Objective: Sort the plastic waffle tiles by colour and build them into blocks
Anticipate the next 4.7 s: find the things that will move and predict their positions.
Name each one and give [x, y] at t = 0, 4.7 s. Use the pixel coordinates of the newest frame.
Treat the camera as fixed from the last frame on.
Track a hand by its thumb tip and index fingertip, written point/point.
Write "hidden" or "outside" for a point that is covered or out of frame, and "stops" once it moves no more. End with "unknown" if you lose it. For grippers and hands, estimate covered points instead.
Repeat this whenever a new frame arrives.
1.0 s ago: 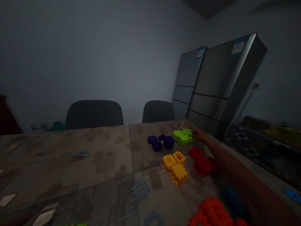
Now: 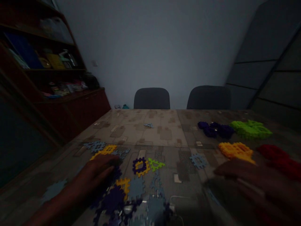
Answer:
left hand: [114, 164]/[119, 158] [138, 176]/[143, 157]
right hand: [228, 182]/[216, 170] outside

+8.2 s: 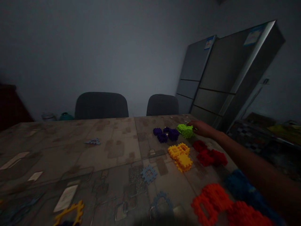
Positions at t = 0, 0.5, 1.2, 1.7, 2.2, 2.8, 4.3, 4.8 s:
purple square frame tile: [67, 223] [67, 223] outside outside stops
yellow square frame tile: [70, 215] [70, 215] [70, 215] [75, 213] [86, 203] [84, 206] [173, 144] [187, 147]

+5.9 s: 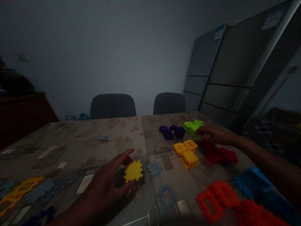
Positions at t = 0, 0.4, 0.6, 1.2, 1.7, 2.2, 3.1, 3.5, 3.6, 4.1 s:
solid yellow square tile: [134, 171] [188, 155] [192, 154] [190, 160] stops
yellow square frame tile: [8, 202] [8, 202] [8, 202] [8, 202] [8, 202] [12, 205] outside outside [9, 212] [38, 212]
yellow four-hole square tile: [29, 184] [29, 184] [29, 184] [29, 184] [29, 184] [29, 184] [37, 175] [76, 178] [91, 180] [97, 185]
left hand: [131, 177]/[133, 149] [190, 163]/[185, 139] [195, 162]/[188, 139] [143, 193]/[150, 180] outside outside outside outside outside/[6, 186] [28, 223]/[42, 184]
right hand: [202, 139]/[195, 137] [210, 140]/[207, 140] [211, 141]/[208, 142] [189, 158]/[183, 156] outside [61, 201]/[49, 200] [38, 179]/[33, 174] [80, 176]/[73, 172] [93, 178]/[89, 174] [87, 201]/[102, 175]

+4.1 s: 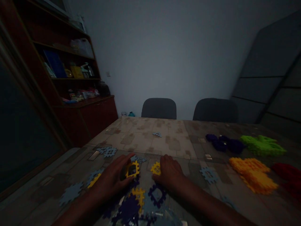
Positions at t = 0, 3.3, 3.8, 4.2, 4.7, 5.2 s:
yellow square frame tile: [132, 170] hidden hidden [168, 174] [197, 168] [258, 163]
yellow four-hole square tile: [157, 168] [234, 165] [239, 162] [239, 162] [239, 162] hidden
right hand: [154, 177]/[160, 162] [232, 164]/[225, 161] [244, 158]/[240, 161] [232, 163]/[226, 162] [266, 152]/[256, 151] [296, 169]/[284, 168]

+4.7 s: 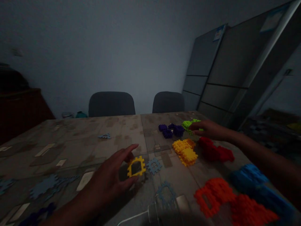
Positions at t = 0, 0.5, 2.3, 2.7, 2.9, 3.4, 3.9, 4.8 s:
yellow square frame tile: [136, 168] [189, 143] hidden hidden hidden hidden hidden hidden
yellow four-hole square tile: hidden hidden outside outside outside outside outside [67, 209]
left hand: [135, 174]/[137, 146] [189, 150]/[187, 130] [93, 152]/[96, 143] outside outside outside outside outside
right hand: [193, 133]/[188, 133] [207, 140]/[203, 142] [192, 136]/[188, 138] [139, 201]/[133, 210] outside outside outside [64, 220]/[68, 212]

